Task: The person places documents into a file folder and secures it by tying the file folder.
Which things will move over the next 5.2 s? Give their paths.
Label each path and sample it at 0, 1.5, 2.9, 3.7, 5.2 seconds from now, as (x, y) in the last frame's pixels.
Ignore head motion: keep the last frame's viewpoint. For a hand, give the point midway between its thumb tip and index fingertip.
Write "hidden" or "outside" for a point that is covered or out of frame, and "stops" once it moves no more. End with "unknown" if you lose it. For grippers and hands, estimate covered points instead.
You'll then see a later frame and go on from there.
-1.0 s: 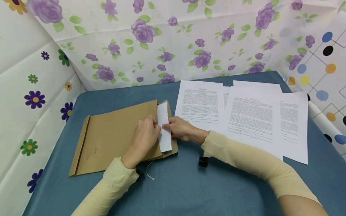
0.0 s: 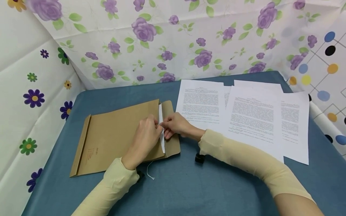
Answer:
right hand: (160, 127) (174, 117) (225, 104) (245, 97) (242, 95)

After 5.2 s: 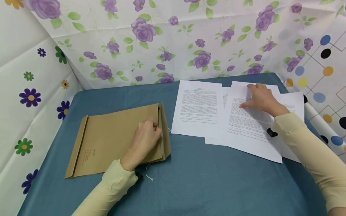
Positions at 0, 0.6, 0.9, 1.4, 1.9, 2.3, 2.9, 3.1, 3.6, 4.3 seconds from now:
printed white sheet: (251, 120) (250, 113) (256, 111) (260, 97) (243, 75) (209, 92) (204, 110) (203, 113) (199, 119) (184, 125)
right hand: (240, 96) (253, 87) (263, 83) (283, 68) (277, 55) (239, 75) (228, 89) (227, 91) (221, 98) (200, 108)

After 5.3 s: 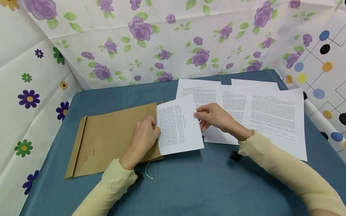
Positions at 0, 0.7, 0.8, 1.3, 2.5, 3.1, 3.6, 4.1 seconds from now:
printed white sheet: (176, 126) (173, 126) (172, 126) (170, 126) (165, 128) (163, 127) (162, 129) (161, 129)
right hand: (191, 117) (183, 120) (181, 120) (177, 127) (165, 129) (165, 132) (162, 135) (161, 139)

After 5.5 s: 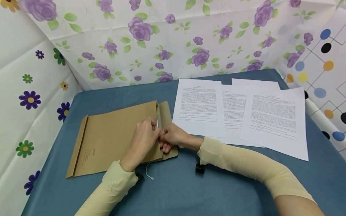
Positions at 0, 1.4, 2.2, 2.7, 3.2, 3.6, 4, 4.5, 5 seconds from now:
printed white sheet: (198, 106) (198, 106) (198, 106) (198, 106) (198, 106) (196, 106) (193, 107) (193, 111) (196, 115)
right hand: (159, 141) (179, 118) (193, 96) (194, 85) (192, 84) (191, 86) (192, 83) (193, 86) (207, 88)

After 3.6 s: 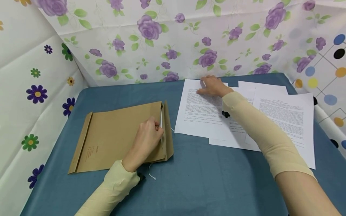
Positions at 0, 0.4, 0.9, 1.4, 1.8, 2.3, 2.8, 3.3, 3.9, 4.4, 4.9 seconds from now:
printed white sheet: (202, 107) (200, 109) (200, 112) (204, 116) (206, 121) (215, 112) (219, 92) (210, 92) (206, 106) (205, 114) (205, 118)
right hand: (197, 87) (198, 84) (199, 87) (214, 89) (221, 95) (235, 90) (248, 76) (240, 79) (230, 91) (230, 99) (229, 103)

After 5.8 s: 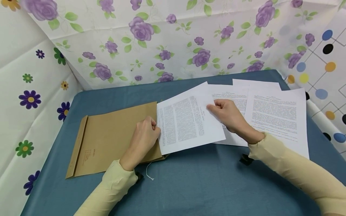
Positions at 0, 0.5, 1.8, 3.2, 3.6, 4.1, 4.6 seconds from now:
printed white sheet: (184, 121) (179, 123) (171, 127) (165, 128) (168, 129) (165, 128) (164, 129)
right hand: (204, 108) (193, 112) (178, 122) (164, 129) (168, 132) (164, 135) (164, 137)

